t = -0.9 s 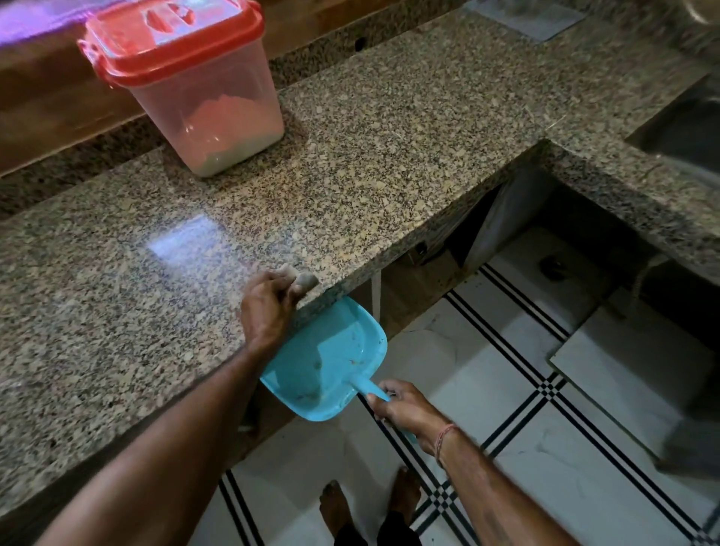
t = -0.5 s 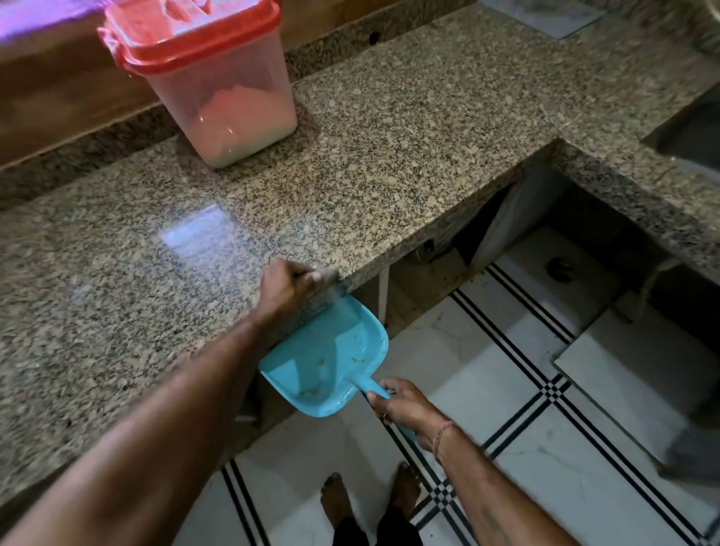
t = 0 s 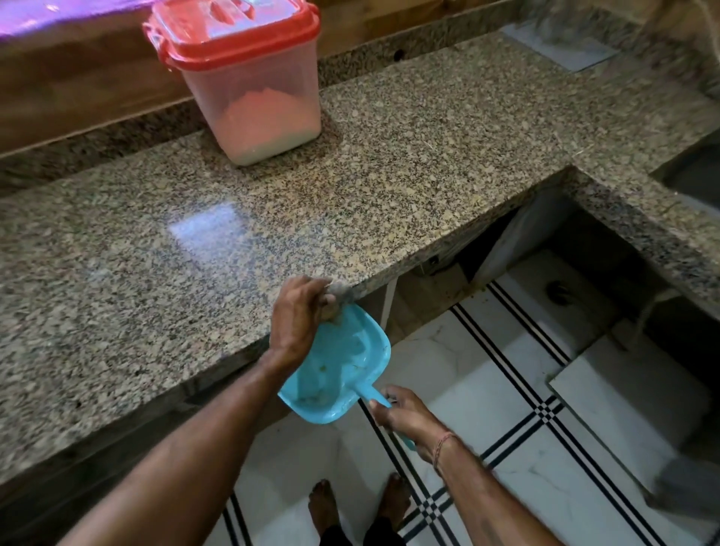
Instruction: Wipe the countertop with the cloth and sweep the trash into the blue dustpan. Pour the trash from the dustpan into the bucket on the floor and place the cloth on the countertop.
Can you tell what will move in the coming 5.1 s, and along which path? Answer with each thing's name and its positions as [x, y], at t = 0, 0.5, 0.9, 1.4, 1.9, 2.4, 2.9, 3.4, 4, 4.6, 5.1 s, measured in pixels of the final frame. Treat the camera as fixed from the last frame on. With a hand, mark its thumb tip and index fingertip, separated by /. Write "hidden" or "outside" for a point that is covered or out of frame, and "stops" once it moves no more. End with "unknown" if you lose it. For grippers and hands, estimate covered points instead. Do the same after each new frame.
blue plastic dustpan: [338, 364] [299, 398] outside outside outside outside outside outside outside outside hidden
dirty yellowish cloth: [334, 298] [271, 376] outside outside outside outside outside outside outside outside outside
left hand: [328, 295]/[326, 293] [270, 361]/[270, 365] outside outside outside outside outside outside outside outside outside
right hand: [372, 401]/[374, 409] [338, 429]/[343, 436] outside outside outside outside outside outside outside outside outside

